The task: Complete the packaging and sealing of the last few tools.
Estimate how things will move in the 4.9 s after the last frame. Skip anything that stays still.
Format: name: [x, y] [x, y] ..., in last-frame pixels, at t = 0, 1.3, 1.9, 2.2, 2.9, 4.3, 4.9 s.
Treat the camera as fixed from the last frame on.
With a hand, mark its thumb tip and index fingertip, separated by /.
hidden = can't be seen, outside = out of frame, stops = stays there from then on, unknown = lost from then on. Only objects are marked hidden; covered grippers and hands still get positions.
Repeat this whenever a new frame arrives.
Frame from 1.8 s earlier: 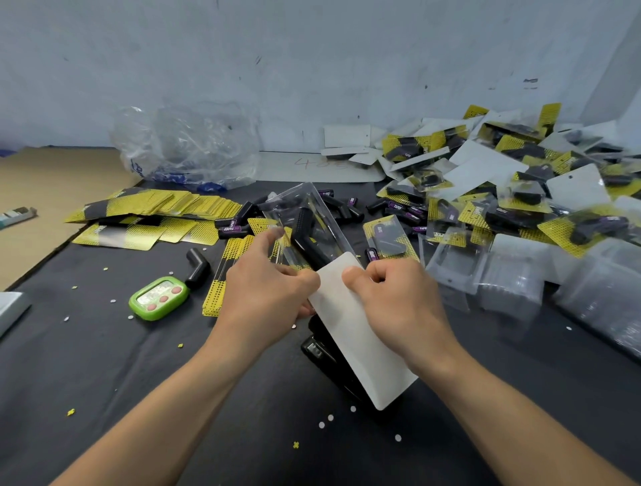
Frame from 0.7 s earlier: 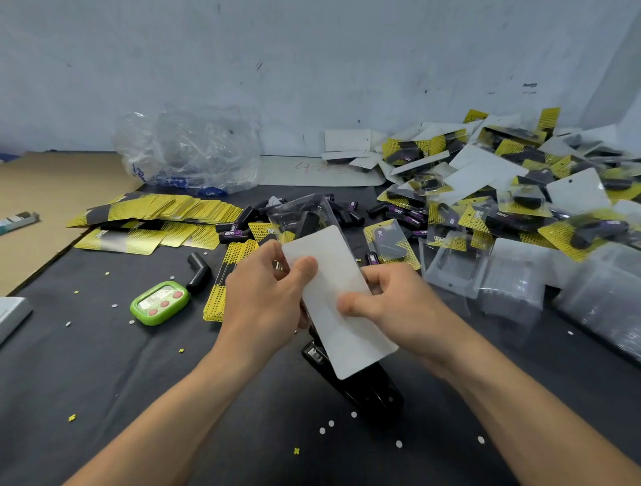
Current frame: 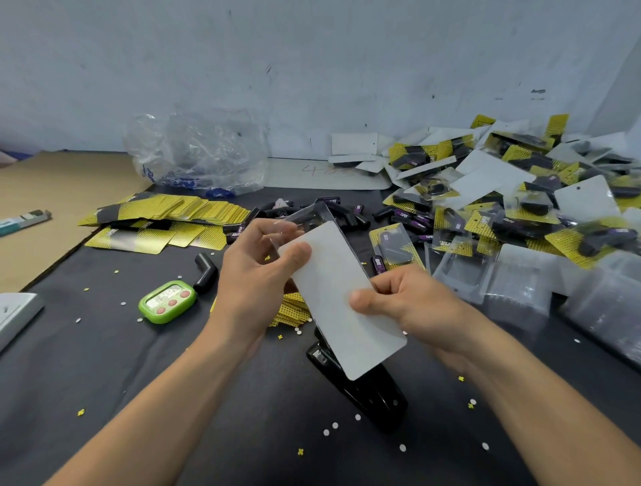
black stapler: [364, 387] [364, 387] [364, 387] [364, 387] [335, 366] [357, 351] [369, 384]
yellow backing card with white reverse: [342, 300] [313, 273] [308, 264] [316, 266] [268, 251] [295, 284] [285, 280]
clear plastic blister shell: [311, 217] [314, 268] [304, 262] [312, 266] [270, 254] [292, 289] [279, 284]
black angled tool with purple label: [314, 219] [311, 267] [296, 249] [305, 261] [270, 253] [287, 296] [274, 282]
left hand: [305, 247]/[296, 231] [316, 233]/[315, 254] [303, 251]/[300, 242] [310, 256]/[305, 251] [263, 241]/[248, 243] [288, 265]/[288, 250] [274, 253]/[271, 248]
right hand: [345, 300]/[348, 316] [347, 292]/[349, 321] [339, 303]/[338, 307] [347, 311]/[343, 303] [298, 372]/[329, 371] [336, 341]/[327, 315] [351, 388]/[327, 369]

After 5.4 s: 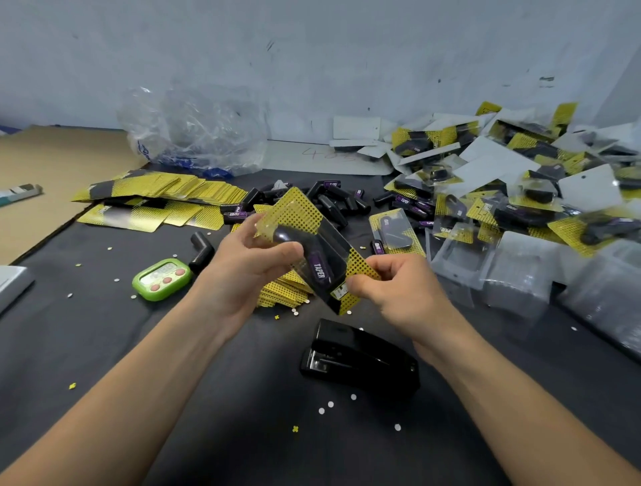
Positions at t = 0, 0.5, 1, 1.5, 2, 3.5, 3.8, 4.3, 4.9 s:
yellow backing card with white reverse: [316, 251] [344, 257] [592, 203] stops
clear plastic blister shell: [314, 255] [346, 257] [592, 198] stops
black angled tool with purple label: [312, 252] [342, 256] [595, 204] stops
clear plastic blister shell: [463, 259] [463, 259] [461, 252] [460, 247] [455, 235] [342, 248] [315, 256] [299, 265] [325, 265]
black angled tool with purple label: [378, 248] [378, 248] [378, 248] [378, 248] [378, 248] hidden hidden [377, 254] [328, 266]
left hand: [299, 252]/[288, 220] [285, 250]/[285, 248] [287, 248]/[291, 240] [313, 279]/[315, 254] [313, 277]/[314, 254] [321, 229]/[342, 238] [307, 259]/[307, 228] [293, 254]/[284, 227] [308, 261]/[318, 230]
right hand: [345, 280]/[350, 291] [381, 249]/[377, 246] [434, 223]/[432, 221] [428, 291]/[425, 253] [451, 273]/[420, 253] [327, 268]/[325, 267] [326, 266]/[318, 252] [396, 256]/[387, 250] [351, 239]/[352, 251]

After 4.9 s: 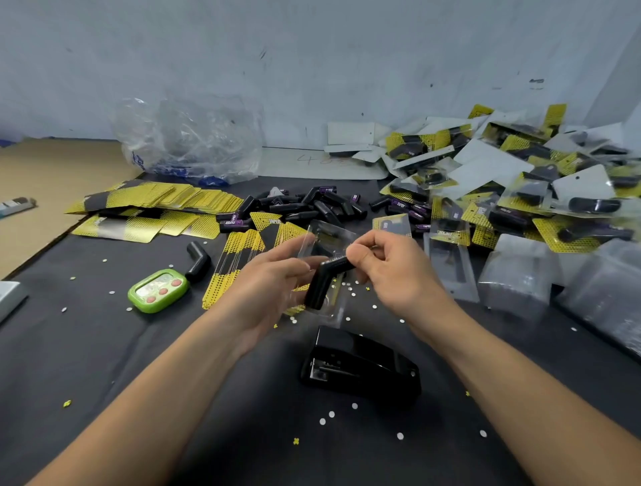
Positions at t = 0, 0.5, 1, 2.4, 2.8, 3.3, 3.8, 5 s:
clear plastic blister shell: [322, 273] [321, 283] [334, 271] [266, 233] [277, 238] [277, 227] [287, 226] [287, 228]
black angled tool with purple label: [325, 274] [326, 268] [325, 272] [259, 237] [271, 242] [266, 233] [280, 233] [280, 239]
yellow backing card with white reverse: hidden hidden hidden [349, 239] [353, 262] [358, 332] [356, 314] [362, 315]
left hand: [305, 268]/[314, 237] [330, 294]/[329, 238] [327, 297]/[338, 256] [280, 258]/[263, 226] [287, 257]/[288, 253] [286, 243]/[287, 242] [301, 250]/[297, 241] [306, 284]/[303, 258]
right hand: [348, 245]/[349, 258] [348, 246]/[346, 256] [337, 259]/[339, 259] [369, 222]/[360, 219] [369, 225]/[356, 228] [323, 281]/[320, 278] [342, 258]/[342, 278] [331, 275]/[328, 280]

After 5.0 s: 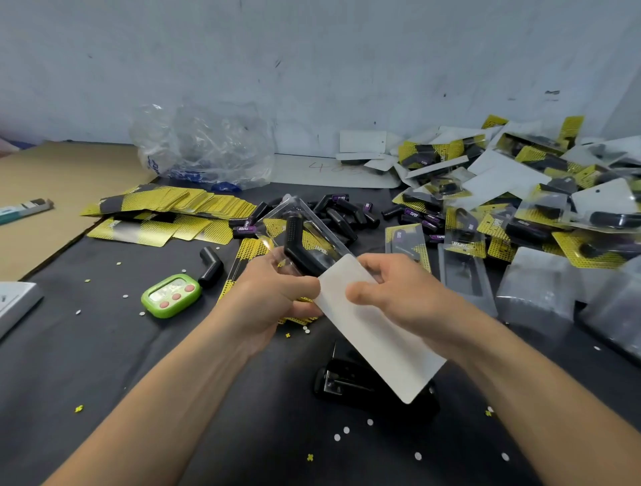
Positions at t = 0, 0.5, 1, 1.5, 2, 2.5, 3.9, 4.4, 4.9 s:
black stapler: [369, 381] [369, 381] [369, 381] [369, 381] [369, 381] [377, 393] [369, 336] [367, 335] [355, 333]
clear plastic blister shell: [302, 236] [297, 219] [325, 269] [330, 247] [307, 266] [289, 259] [301, 258] [302, 258] [294, 265]
black angled tool with purple label: [295, 248] [297, 229] [299, 237] [302, 245] [305, 253] [290, 244] [304, 243] [305, 242] [299, 253]
yellow backing card with white reverse: [378, 327] [345, 288] [333, 273] [332, 248] [305, 270] [287, 261] [301, 260] [302, 260] [291, 270]
left hand: [321, 293]/[317, 267] [314, 255]/[308, 247] [300, 245]/[300, 227] [279, 231]/[273, 222] [302, 257]/[314, 262] [291, 261]/[285, 258] [303, 266]/[310, 258] [305, 265]/[298, 254] [299, 269]/[300, 264]
right hand: [347, 285]/[343, 290] [343, 285]/[343, 300] [344, 274]/[367, 302] [362, 264]/[364, 283] [343, 297]/[333, 298] [341, 370]/[349, 383] [347, 307]/[338, 307] [343, 307]/[340, 313] [335, 291]/[338, 339]

